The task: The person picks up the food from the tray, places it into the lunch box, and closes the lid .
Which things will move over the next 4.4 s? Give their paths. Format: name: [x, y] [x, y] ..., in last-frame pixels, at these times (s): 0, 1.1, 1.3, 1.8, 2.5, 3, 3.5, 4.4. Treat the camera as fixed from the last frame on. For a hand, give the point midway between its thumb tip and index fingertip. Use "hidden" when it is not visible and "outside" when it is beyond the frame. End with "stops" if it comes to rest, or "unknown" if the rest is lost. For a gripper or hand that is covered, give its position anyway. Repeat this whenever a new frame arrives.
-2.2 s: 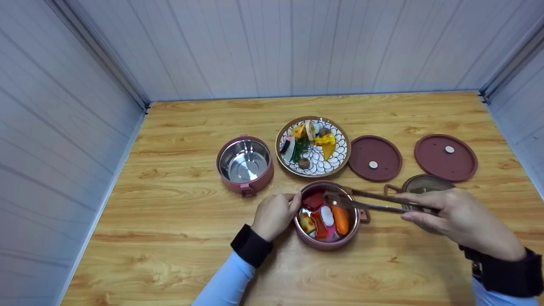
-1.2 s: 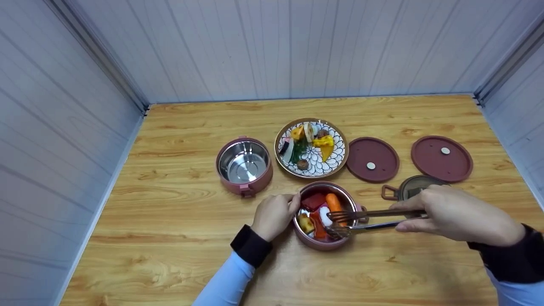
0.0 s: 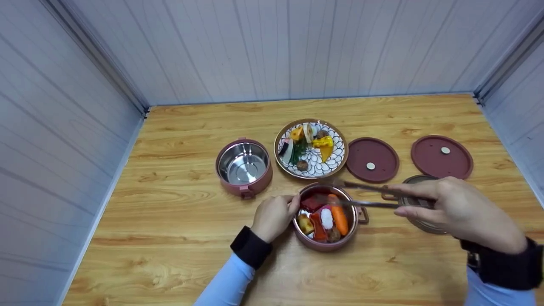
metal tongs: [374, 196] [336, 172] [336, 172] [342, 173] [367, 168] [363, 191] [355, 203] [361, 200]
brown meatball: [303, 166] [303, 166] [302, 166] [306, 165] [324, 156] [318, 188] [312, 205] [311, 210]
right hand: [389, 198] [343, 178] [344, 179] [348, 178] [378, 175] [381, 194] [371, 203] [376, 199]

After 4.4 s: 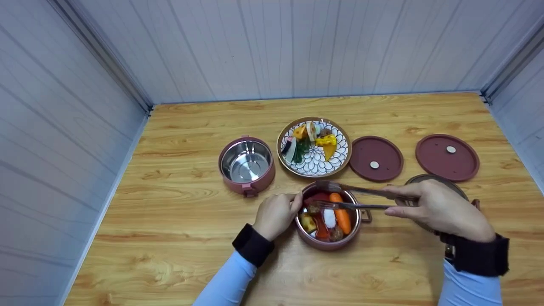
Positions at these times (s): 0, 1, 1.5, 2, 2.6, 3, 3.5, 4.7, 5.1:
metal tongs: [364, 199] [374, 164] [367, 159] [353, 145] [365, 146] [386, 170] [374, 217] [382, 185] [373, 164]
bumpy yellow food piece: [326, 140] [326, 140] [326, 140] [324, 141] [325, 143] [328, 166] [323, 225] [319, 228] [319, 228]
right hand: [379, 198] [389, 171] [378, 165] [366, 151] [380, 150] [404, 174] [394, 215] [405, 189] [388, 166]

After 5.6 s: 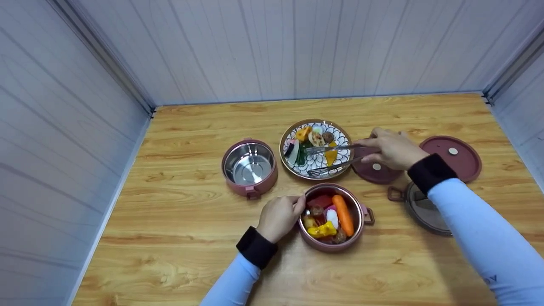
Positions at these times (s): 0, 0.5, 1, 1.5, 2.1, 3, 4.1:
metal tongs: [342, 156] [340, 154] [341, 156] [340, 156] [338, 158] [337, 160] [347, 146]
shallow pink steel-lined lunch box tier: [250, 167] [250, 167] [250, 167] [250, 167] [250, 168] [257, 190] [256, 192]
left hand: [302, 199] [302, 198] [303, 195] [225, 156] [222, 166] [227, 182] [230, 173]

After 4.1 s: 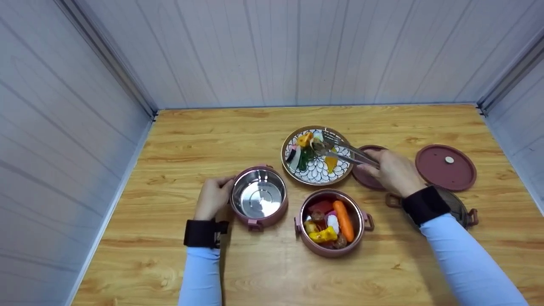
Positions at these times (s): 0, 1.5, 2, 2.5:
metal tongs: [348, 153] [328, 158] [286, 181] [276, 183]
lotus root slice: [318, 146] [297, 153] [260, 182] [254, 187]
right hand: [358, 158] [340, 160] [298, 180] [287, 185]

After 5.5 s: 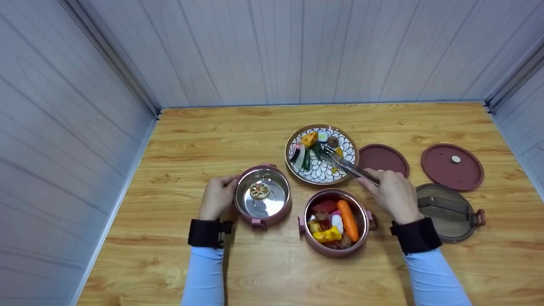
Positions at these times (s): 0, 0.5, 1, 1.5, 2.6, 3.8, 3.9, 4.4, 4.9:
metal tongs: [349, 167] [352, 163] [356, 161] [318, 172] [294, 190] [341, 139] [340, 139] [339, 141] [350, 151]
green leafy vegetable piece: [318, 150] [319, 152] [318, 149] [275, 166] [257, 205] stops
orange-brown food piece: [310, 139] [310, 139] [310, 139] [310, 139] [310, 139] [310, 139] [310, 139] [313, 141] [321, 145]
right hand: [360, 173] [363, 170] [368, 168] [334, 178] [308, 191] [349, 140] [347, 139] [348, 142] [363, 155]

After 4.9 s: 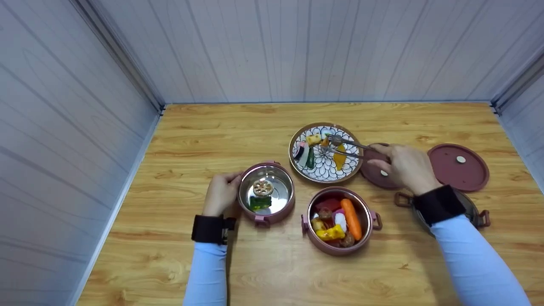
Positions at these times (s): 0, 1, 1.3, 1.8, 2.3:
metal tongs: [354, 150] [366, 167] [361, 167] [325, 179] [288, 179]
orange-brown food piece: [326, 143] [333, 151] [324, 152] [284, 173] [266, 184]
right hand: [368, 154] [381, 174] [378, 176] [342, 183] [304, 171]

